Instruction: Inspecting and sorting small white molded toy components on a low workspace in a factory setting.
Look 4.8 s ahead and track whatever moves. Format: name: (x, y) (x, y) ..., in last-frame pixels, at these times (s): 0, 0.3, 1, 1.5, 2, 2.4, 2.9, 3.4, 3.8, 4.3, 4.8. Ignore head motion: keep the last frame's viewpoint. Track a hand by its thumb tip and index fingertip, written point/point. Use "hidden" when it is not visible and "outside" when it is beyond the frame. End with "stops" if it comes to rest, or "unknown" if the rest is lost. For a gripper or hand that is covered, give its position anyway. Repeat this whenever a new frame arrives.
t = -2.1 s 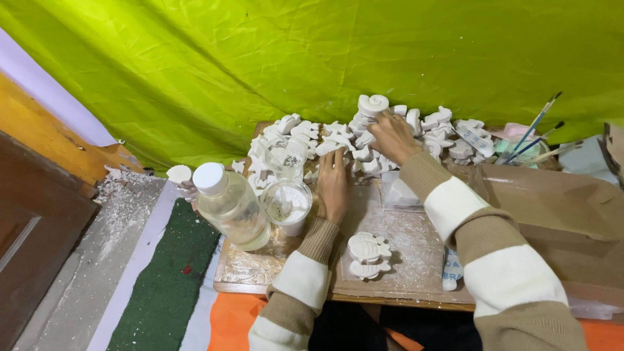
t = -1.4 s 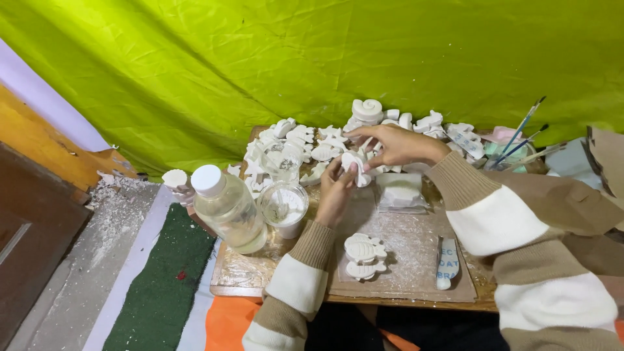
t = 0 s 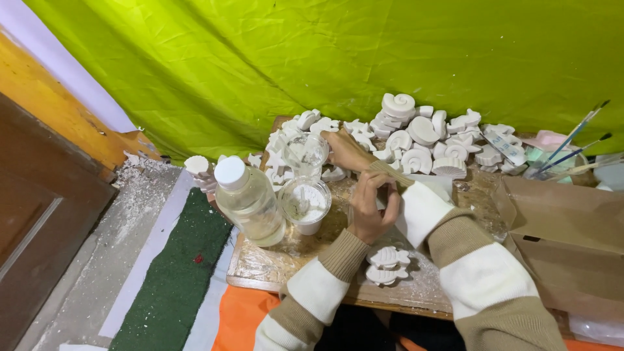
plastic cup of white powder: (306, 205) (306, 205) (306, 205) (310, 201) (307, 218) (304, 222) (306, 219) (310, 219) (316, 217) stops
clear plastic cup with stirrer: (306, 155) (306, 155) (306, 155) (306, 155) (306, 155) (306, 155) (306, 155) (306, 155) (315, 160) (317, 167) (319, 167)
left hand: (391, 183)/(394, 180) (390, 183)/(393, 179) (394, 187)/(397, 185) (287, 246)/(252, 260) (289, 236)/(245, 210) (285, 237)/(249, 212) (285, 241)/(243, 207) (295, 248)/(253, 244) (334, 238)/(300, 221) (327, 229)/(299, 226) (326, 228)/(301, 227)
right hand: (326, 159)/(323, 151) (326, 160)/(323, 156) (342, 163)/(336, 148) (317, 233)/(305, 189) (304, 249)/(302, 214) (301, 254)/(301, 221) (301, 242)/(304, 213) (332, 181)/(338, 135) (317, 178)/(318, 139) (325, 187)/(328, 154) (326, 183)/(334, 164)

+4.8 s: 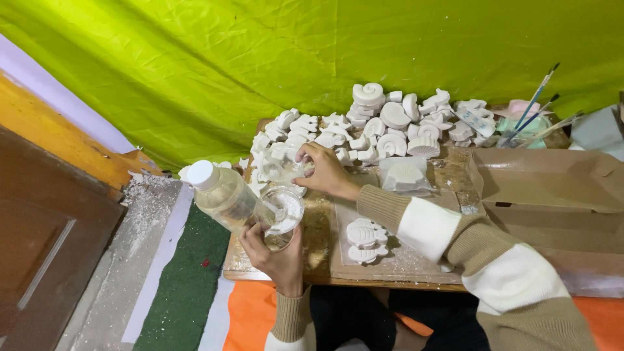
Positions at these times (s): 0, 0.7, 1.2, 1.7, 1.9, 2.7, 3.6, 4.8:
plastic cup of white powder: (280, 214) (281, 207) (285, 158) (280, 164) stops
clear plastic cup with stirrer: (285, 168) (293, 161) (330, 130) (296, 207) (285, 209) (278, 212) stops
white plaster fish: (366, 232) (366, 232) (366, 232) (366, 232) (366, 232) (366, 232) (360, 239) (367, 210)
left hand: (295, 224)/(269, 226) (296, 217)/(273, 221) (300, 162)/(282, 167) (291, 243)/(274, 219) (301, 239)/(275, 230) (267, 242)/(226, 235) (337, 258)/(334, 244) (359, 184)/(358, 189)
right hand: (294, 181)/(299, 162) (296, 164)/(304, 150) (338, 135)/(354, 119) (306, 211)/(314, 196) (295, 224)/(304, 208) (375, 241)/(366, 219) (368, 267)/(357, 225) (371, 239)/(361, 198)

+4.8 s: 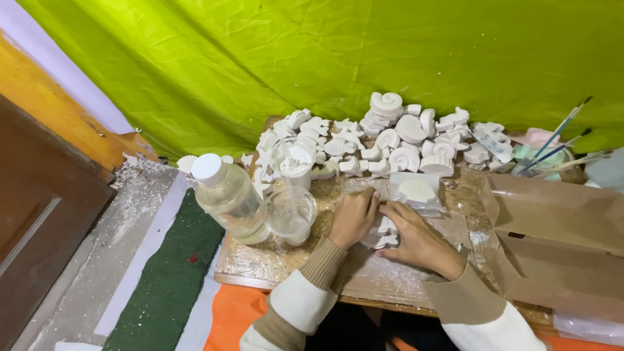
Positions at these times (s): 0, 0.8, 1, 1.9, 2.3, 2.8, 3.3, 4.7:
white plaster fish: (383, 224) (386, 222) (385, 221) (394, 230) (397, 227) (395, 216) (394, 203) (396, 200)
left hand: (379, 196)/(376, 201) (387, 237)/(380, 213) (384, 236)/(382, 210) (384, 247)/(383, 219) (390, 246)/(382, 217) (390, 222)/(386, 206) (383, 204)/(384, 193) (388, 208)/(388, 185)
right hand: (384, 255)/(379, 211) (393, 242)/(392, 217) (394, 235)/(394, 219) (400, 227)/(396, 222) (401, 224)/(397, 222) (399, 222)/(398, 212) (404, 217)/(405, 200) (409, 212)/(408, 191)

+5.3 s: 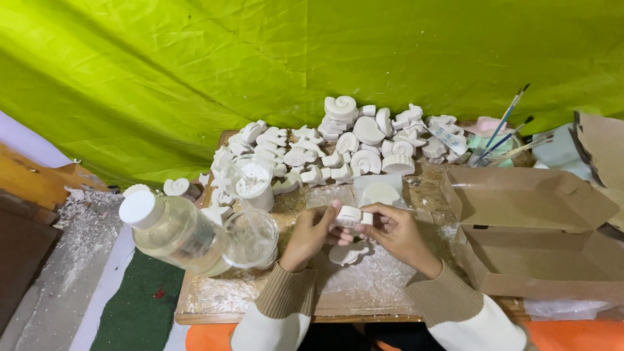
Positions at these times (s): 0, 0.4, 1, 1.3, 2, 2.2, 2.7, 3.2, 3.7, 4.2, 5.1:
white plaster fish: hidden hidden hidden hidden hidden hidden (340, 208) (343, 221) (342, 222) (344, 220) (346, 225)
left hand: (334, 200)/(343, 218) (349, 221)/(347, 205) (347, 218)/(342, 209) (344, 219)/(342, 212) (345, 225)/(339, 219) (345, 226)/(338, 218) (354, 241)/(331, 213) (351, 229)/(337, 211) (351, 232)/(335, 217) (349, 226)/(333, 213) (328, 200)/(297, 183)
right hand: (357, 224)/(357, 210) (363, 217)/(361, 209) (366, 221)/(360, 203) (367, 153)/(356, 138) (303, 167)/(297, 154) (304, 165)/(299, 153) (346, 208)/(339, 197) (333, 182)/(327, 180) (313, 162)/(299, 142) (309, 170)/(304, 153) (331, 170)/(317, 155)

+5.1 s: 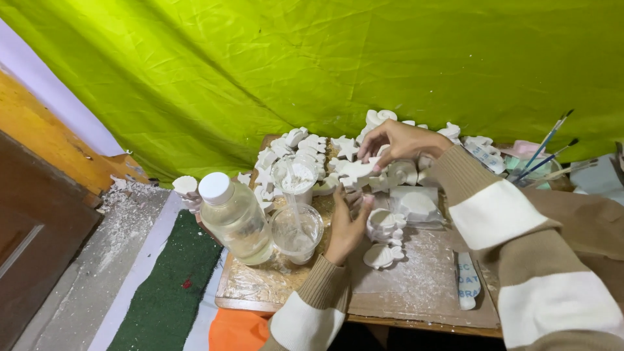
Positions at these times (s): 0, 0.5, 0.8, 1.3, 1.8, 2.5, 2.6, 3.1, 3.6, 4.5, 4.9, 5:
elongated white plaster sea animal: (357, 171) (372, 198) (373, 200) (369, 197) (400, 226) (389, 219) (389, 218) stops
white plaster starfish: (345, 147) (345, 147) (344, 149) (361, 156) (361, 195) (366, 190) stops
left hand: (372, 199)/(340, 182) (376, 203)/(366, 189) (376, 204)/(364, 192) (369, 201)/(364, 189) (399, 234)/(394, 212) (384, 225)/(378, 212) (383, 223)/(378, 212) (380, 221)/(374, 209) (379, 222)/(373, 210) (385, 218)/(369, 199) (385, 218)/(372, 205) (386, 218)/(371, 205)
right hand: (375, 172)/(361, 157) (366, 148)/(358, 134) (360, 158)/(349, 146) (374, 164)/(369, 149) (381, 197)/(367, 195) (376, 189)/(365, 186) (375, 177)/(367, 174) (349, 141)/(348, 134) (337, 145)/(328, 142) (346, 146)/(352, 144) (350, 150)/(348, 142) (348, 149)/(347, 140)

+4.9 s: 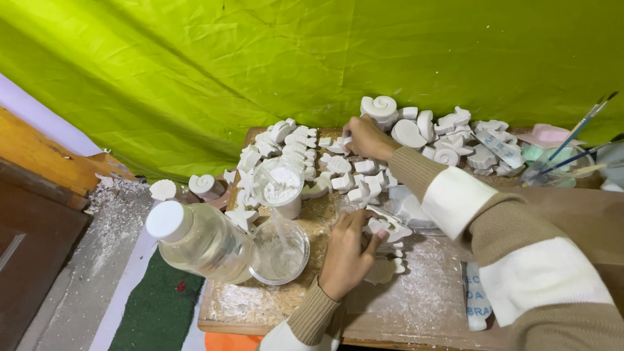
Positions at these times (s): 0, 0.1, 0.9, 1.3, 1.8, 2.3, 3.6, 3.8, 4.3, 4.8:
elongated white plaster sea animal: (389, 226) (389, 226) (389, 227) (388, 227) (388, 228) (386, 226) (382, 221) (375, 216) (386, 227) (387, 238)
white ribbed plaster fish: (337, 165) (337, 165) (337, 165) (337, 165) (334, 163) (345, 148) (417, 189) (424, 228) (413, 280) (409, 280)
left hand: (385, 231)/(369, 215) (385, 231)/(369, 215) (383, 233)/(369, 216) (383, 234)/(368, 214) (382, 234)/(368, 213) (383, 232)/(368, 211) (377, 223)/(374, 212) (373, 217)/(371, 206) (382, 229)/(380, 220) (381, 237)/(377, 228)
right hand: (347, 148)/(345, 139) (345, 146)/(343, 136) (346, 146)/(340, 133) (346, 142)/(341, 141) (345, 167)/(347, 158) (359, 150)/(355, 140) (417, 188)/(415, 180) (430, 227)/(426, 217) (420, 279)/(411, 268) (388, 191)/(388, 189)

